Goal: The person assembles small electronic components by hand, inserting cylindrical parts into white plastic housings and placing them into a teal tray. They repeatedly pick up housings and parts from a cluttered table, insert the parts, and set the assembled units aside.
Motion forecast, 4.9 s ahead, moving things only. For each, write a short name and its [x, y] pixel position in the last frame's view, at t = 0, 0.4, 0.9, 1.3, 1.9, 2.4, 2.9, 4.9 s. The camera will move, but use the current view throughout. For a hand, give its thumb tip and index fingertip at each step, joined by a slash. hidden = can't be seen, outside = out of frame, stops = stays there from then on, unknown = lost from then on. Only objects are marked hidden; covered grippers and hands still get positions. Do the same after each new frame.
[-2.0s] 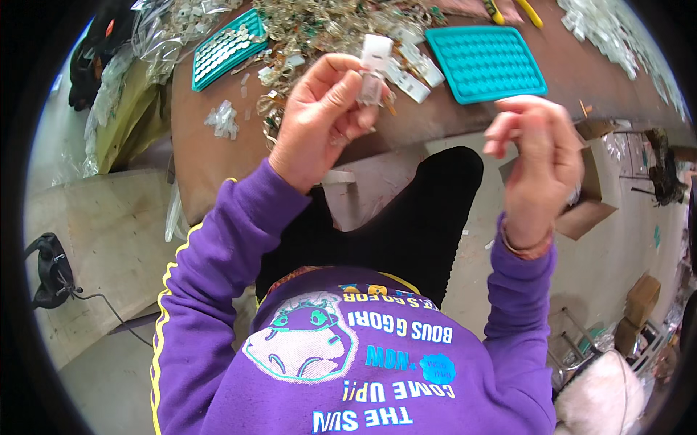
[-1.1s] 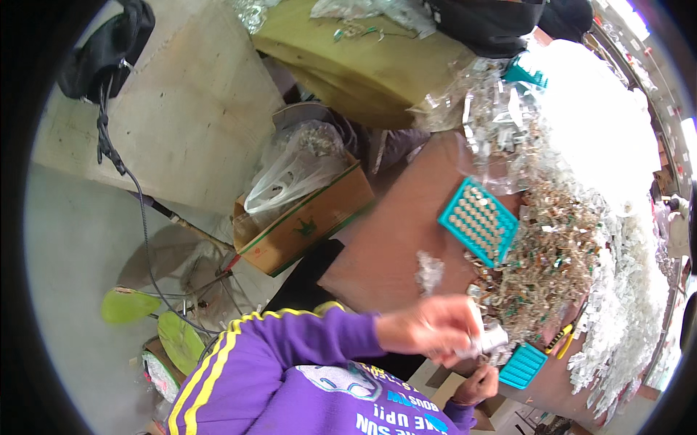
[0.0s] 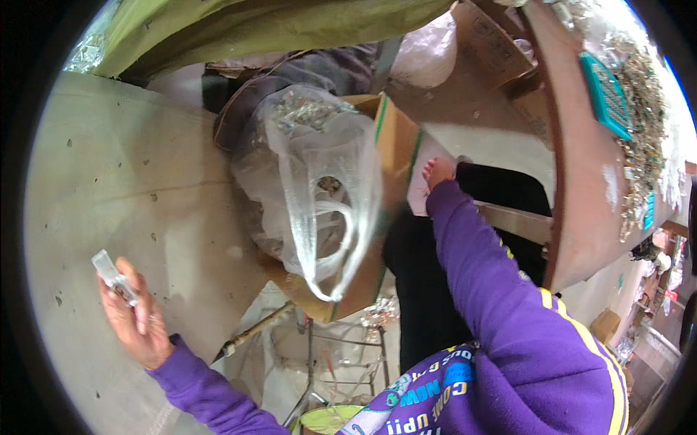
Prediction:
white hinged plastic battery housing with wire: [113, 276] [131, 290] hidden hidden hidden hidden hidden [68, 332]
left hand: [110, 288]/[109, 258] [121, 301]/[117, 262] [117, 327]/[118, 320] [102, 322]/[111, 311] unknown
right hand: [437, 152]/[430, 154] [419, 129]/[415, 135] [393, 157]/[393, 158] [392, 172]/[396, 173] [385, 139]/[388, 134] [391, 124]/[385, 117] [385, 133]/[378, 122] [513, 303]/[503, 303]

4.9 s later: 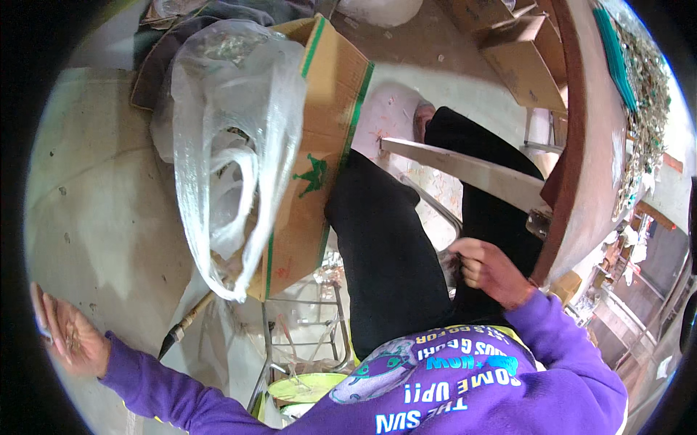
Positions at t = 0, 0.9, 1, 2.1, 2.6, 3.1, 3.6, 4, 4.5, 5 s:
white hinged plastic battery housing with wire: hidden [686, 215] [667, 193] [567, 82] [553, 47] [543, 31] hidden hidden hidden hidden
right hand: [469, 252]/[459, 251] [623, 222]/[633, 220] [619, 214]/[633, 212] [588, 164]/[597, 163] [585, 151]/[591, 148] [585, 145]/[588, 142] [601, 140]/[610, 131] [569, 88]/[574, 80] [572, 78]/[572, 67] [565, 64]/[569, 55]

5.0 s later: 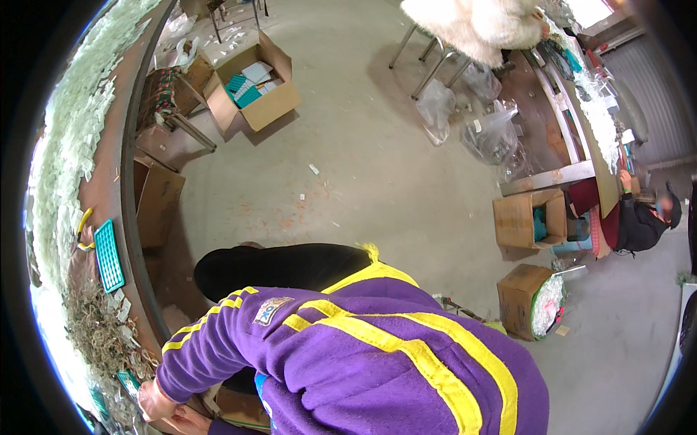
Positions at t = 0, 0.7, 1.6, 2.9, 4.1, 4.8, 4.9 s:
left hand: [167, 414]/[160, 412] [170, 412]/[161, 410] [163, 410]/[160, 404] [156, 411]/[149, 407] [133, 418]/[128, 408] [116, 406]/[112, 397] [118, 408]/[113, 399]
right hand: [164, 415]/[157, 410] [170, 413]/[162, 410] [132, 358]/[126, 359] [473, 157]/[476, 155] [425, 355]/[424, 359] [415, 377]/[412, 381] [412, 376]/[408, 378]

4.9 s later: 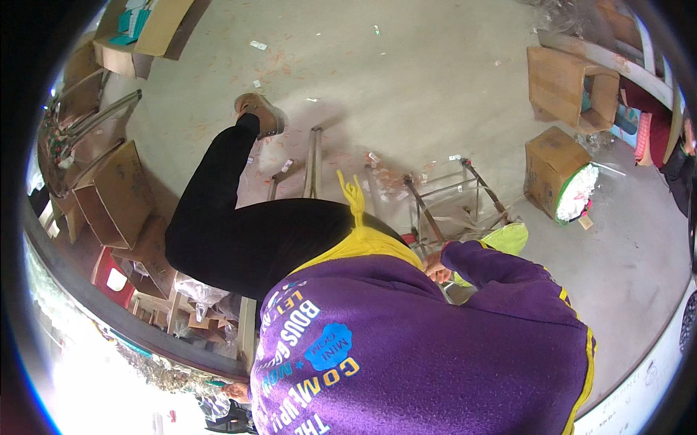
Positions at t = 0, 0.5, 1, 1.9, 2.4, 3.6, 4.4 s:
left hand: [203, 398]/[197, 392] [234, 393]/[227, 390] [247, 403]/[246, 401] [236, 383]/[227, 381] [225, 374]/[225, 372] [223, 377]/[223, 373] [222, 374]/[221, 376]
right hand: [421, 279]/[419, 276] [430, 247]/[432, 246] [435, 127]/[439, 125] [467, 18]/[468, 13] [540, 12]/[540, 9] [539, 14]/[536, 14] outside

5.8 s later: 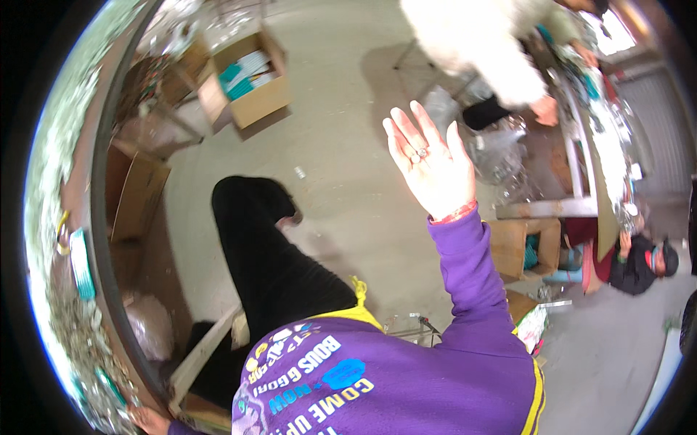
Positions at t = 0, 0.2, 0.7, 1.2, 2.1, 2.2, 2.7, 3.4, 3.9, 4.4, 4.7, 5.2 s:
silver button cell battery: [423, 152] [302, 174] [134, 270] [123, 300] [114, 339] [113, 343] [113, 343] [113, 343] [113, 343] [113, 343] [114, 342] [118, 353]
silver button cell battery: [416, 159] [294, 186] [131, 282] hidden hidden hidden hidden [117, 362] stops
left hand: [130, 415]/[123, 405] [140, 422]/[133, 413] [148, 428]/[146, 423] [150, 426]/[145, 418] [147, 424]/[140, 414] [147, 424]/[140, 414] [148, 424]/[140, 414] [148, 426]/[141, 416] stops
right hand: [458, 123]/[414, 106] [328, 112]/[272, 122] [115, 222]/[115, 250] [97, 286]/[99, 287] [113, 334]/[103, 337] [107, 332]/[95, 327] [123, 346]/[113, 354] [115, 309]/[109, 307] [134, 326]/[122, 327] [129, 327]/[116, 332] stops

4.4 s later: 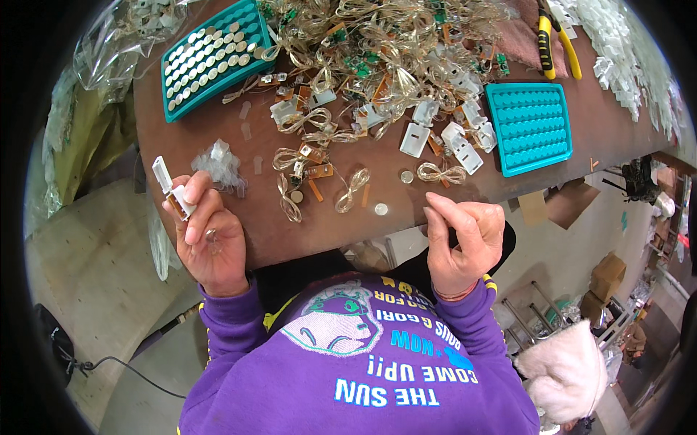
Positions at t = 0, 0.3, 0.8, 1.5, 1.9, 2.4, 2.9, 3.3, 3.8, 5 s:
white hinged plastic battery housing with wire: [171, 190] [172, 191] [176, 188] [177, 181] [176, 181] [178, 176] [179, 173] [186, 164] [200, 145] [190, 180]
silver button cell battery: [406, 176] [408, 177] [389, 196] stops
left hand: [164, 202]/[174, 185] [164, 204]/[175, 185] [167, 202]/[180, 179] [167, 195]/[179, 181] [167, 194]/[178, 180] [168, 191]/[187, 185] [168, 188]/[190, 179] [178, 186]/[195, 173] [189, 163]/[205, 144] [182, 193]/[202, 190]
right hand: [426, 208]/[432, 195] [427, 194]/[420, 171] [425, 203]/[419, 183] [398, 233]/[389, 224] [391, 232]/[377, 217] [396, 225]/[383, 212] [400, 219]/[396, 208] [402, 211]/[389, 197] [411, 194]/[422, 188] [638, 121]/[639, 120]

